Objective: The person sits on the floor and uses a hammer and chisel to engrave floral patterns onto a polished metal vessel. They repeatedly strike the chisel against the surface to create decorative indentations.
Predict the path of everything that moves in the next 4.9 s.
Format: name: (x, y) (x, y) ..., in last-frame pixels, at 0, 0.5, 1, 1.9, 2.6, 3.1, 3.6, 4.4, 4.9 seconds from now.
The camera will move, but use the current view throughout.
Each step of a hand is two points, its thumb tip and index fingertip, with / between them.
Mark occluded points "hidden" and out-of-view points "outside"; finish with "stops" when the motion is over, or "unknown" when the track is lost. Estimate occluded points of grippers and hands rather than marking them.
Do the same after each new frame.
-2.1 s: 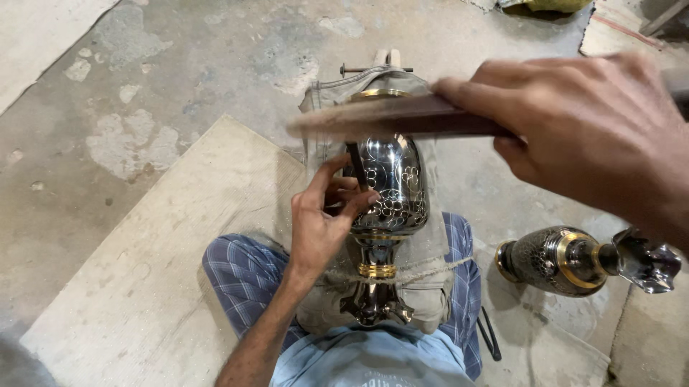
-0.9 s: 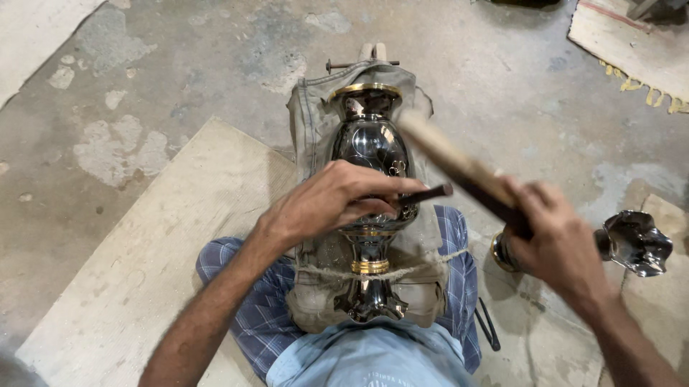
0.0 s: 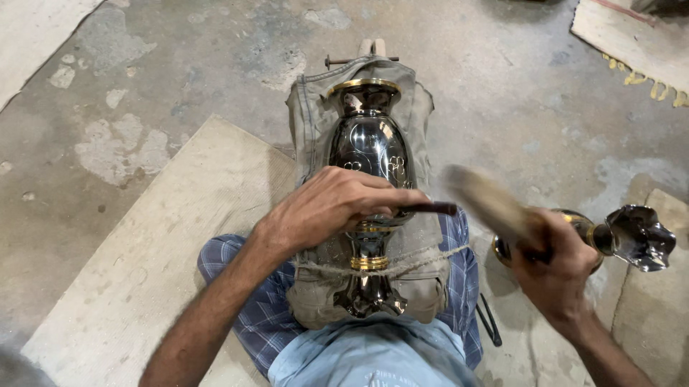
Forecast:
wooden mallet stick: (501, 213) (471, 180) (456, 119) (448, 128) (467, 154) (502, 194) (495, 195) (442, 147) (464, 144)
dark metal chisel: (422, 207) (346, 175) (341, 181) (360, 182) (383, 185) (403, 202) (404, 197) (338, 200) (349, 191)
left hand: (384, 207)/(419, 203) (366, 195)/(343, 157) (362, 198)/(341, 173) (372, 202)/(359, 169) (380, 208)/(380, 171) (384, 204)/(414, 193) (377, 198)/(411, 187) (356, 209)/(335, 190) (358, 204)/(344, 177)
right hand: (513, 241)/(527, 216) (525, 216)/(508, 176) (502, 116)/(455, 94) (518, 124)/(473, 87) (534, 169)/(503, 126) (540, 204)/(545, 174) (529, 211)/(535, 187) (489, 131)/(422, 102) (523, 145)/(467, 111)

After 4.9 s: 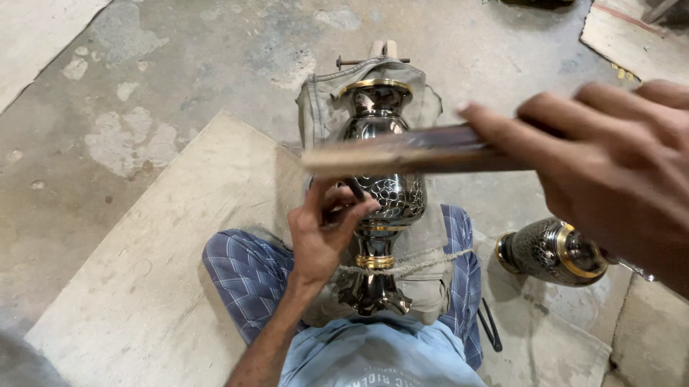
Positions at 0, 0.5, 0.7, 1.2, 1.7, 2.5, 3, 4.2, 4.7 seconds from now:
wooden mallet stick: (474, 147) (485, 185) (532, 191) (580, 230) (568, 167) (518, 178) (462, 154) (540, 193) (507, 160)
dark metal chisel: (356, 190) (429, 193) (434, 204) (433, 207) (407, 188) (360, 187) (359, 198) (423, 198) (382, 175)
left hand: (365, 204)/(351, 177) (403, 208)/(432, 188) (400, 220)/(435, 200) (395, 211)/(431, 198) (390, 210)/(409, 175) (375, 203)/(355, 169) (371, 204)/(354, 184) (392, 215)/(420, 190) (381, 201)/(377, 159)
right hand: (533, 150)/(478, 115) (531, 214)/(520, 176) (539, 218)/(559, 190) (528, 220)/(543, 212) (564, 199)/(606, 155) (551, 190)/(516, 153) (513, 152)/(456, 116) (543, 205)/(568, 173) (539, 206)/(541, 153)

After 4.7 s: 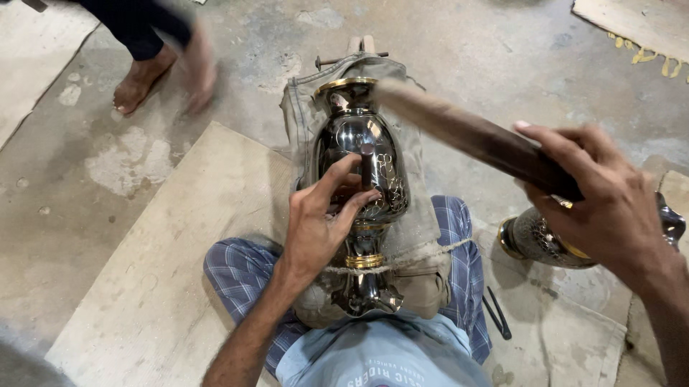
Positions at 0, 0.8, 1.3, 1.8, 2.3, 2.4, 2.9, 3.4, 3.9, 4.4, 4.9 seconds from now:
wooden mallet stick: (493, 145) (518, 129) (493, 176) (498, 222) (508, 190) (501, 190) (584, 212) (508, 220) (475, 208) (495, 203) (503, 196)
dark metal chisel: (367, 172) (362, 152) (412, 179) (418, 208) (403, 174) (402, 170) (412, 196) (409, 177) (414, 184) (415, 190) (395, 138)
left hand: (370, 198)/(360, 156) (363, 182)/(357, 137) (378, 196)/(413, 174) (375, 206)/(418, 197) (373, 199)/(404, 163) (376, 198)/(406, 161) (367, 201)/(410, 186) (373, 200)/(406, 168) (381, 203)/(416, 180) (375, 201)/(414, 185) (379, 173)/(393, 133)
right hand: (531, 190)/(527, 135) (540, 193)/(556, 127) (501, 224)/(523, 182) (506, 240)/(516, 211) (508, 229)/(523, 200) (505, 232)/(523, 198) (514, 231)/(544, 211) (501, 246)/(531, 217) (492, 254)/(503, 208) (511, 243)/(529, 210) (511, 244)/(525, 196)

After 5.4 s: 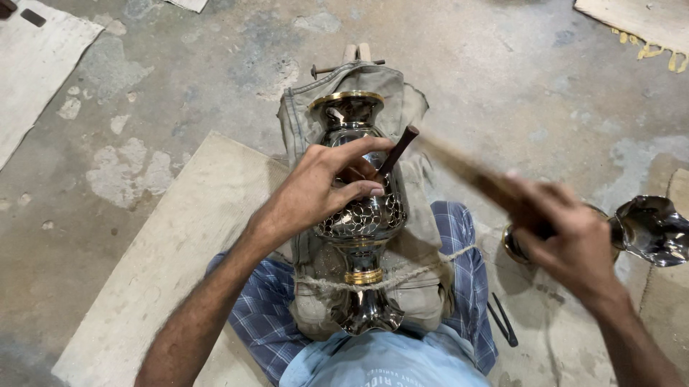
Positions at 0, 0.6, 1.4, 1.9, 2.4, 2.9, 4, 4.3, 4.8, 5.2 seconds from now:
wooden mallet stick: (490, 185) (508, 70) (480, 117) (499, 135) (489, 132) (557, 150) (503, 231) (493, 247) (523, 267) (497, 239)
dark metal chisel: (396, 153) (371, 145) (383, 146) (384, 148) (384, 147) (332, 140) (425, 204) (426, 220) (428, 231) (429, 224)
left hand: (378, 188)/(392, 147) (375, 186)/(366, 138) (379, 188)/(376, 145) (377, 189)/(380, 143) (380, 189)/(379, 144) (341, 168)/(332, 129) (394, 214)/(424, 196) (391, 217)/(425, 211) (394, 226)/(431, 219) (396, 214)/(433, 209)
right hand: (519, 229)/(517, 182) (521, 143)/(523, 99) (526, 152)/(509, 123) (545, 174)/(530, 125) (554, 164)/(524, 121) (532, 225)/(533, 190) (436, 282)/(454, 265) (430, 288)/(449, 273) (431, 286)/(444, 288) (436, 281)/(450, 279)

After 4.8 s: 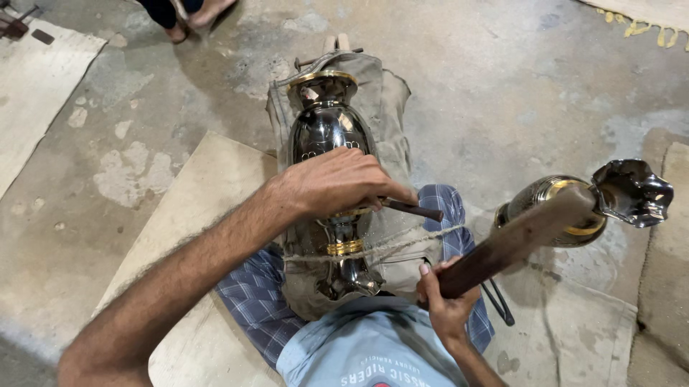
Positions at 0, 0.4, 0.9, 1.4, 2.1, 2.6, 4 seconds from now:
wooden mallet stick: (511, 243) (484, 217) (528, 185) (458, 148) (385, 122) (436, 130) (483, 166)
dark metal chisel: (411, 209) (412, 201) (402, 180) (354, 174) (357, 174) (374, 173) (382, 160)
left hand: (379, 206)/(414, 196) (379, 194)/(415, 186) (366, 196)/(398, 174) (355, 191)/(350, 159) (359, 194)/(352, 162) (359, 197)/(369, 161) (369, 184)/(378, 149)
right hand: (423, 267)/(435, 268) (427, 261)/(440, 259) (462, 235)/(479, 229) (466, 211)/(492, 170) (471, 161)/(472, 126) (483, 171)/(493, 145) (463, 224)/(479, 204)

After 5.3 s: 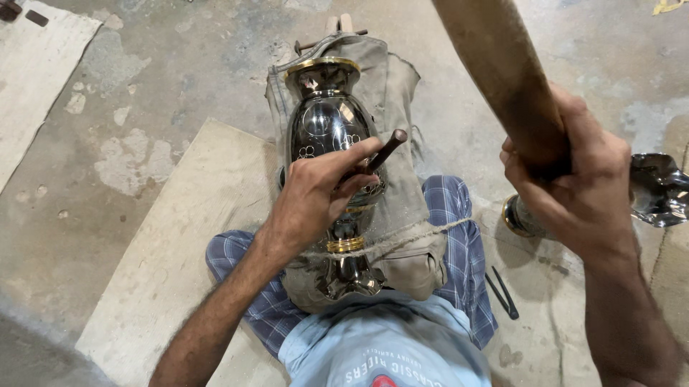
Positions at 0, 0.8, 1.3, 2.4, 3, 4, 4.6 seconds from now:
wooden mallet stick: (508, 75) (530, 109) (495, 173) (492, 191) (525, 211) (565, 130) (489, 142)
dark metal chisel: (383, 154) (403, 159) (417, 176) (420, 191) (418, 192) (395, 155) (358, 147)
left hand: (374, 183)/(381, 140) (375, 181)/(395, 151) (380, 182)/(415, 168) (380, 188)/(419, 180) (381, 181)/(424, 175) (368, 184)/(386, 144) (360, 173)/(356, 138)
right hand: (513, 150)/(524, 98) (494, 178)/(514, 149) (474, 214)/(491, 194) (457, 238)/(482, 219) (457, 239)/(478, 224) (504, 194)/(528, 155) (504, 196)/(522, 145)

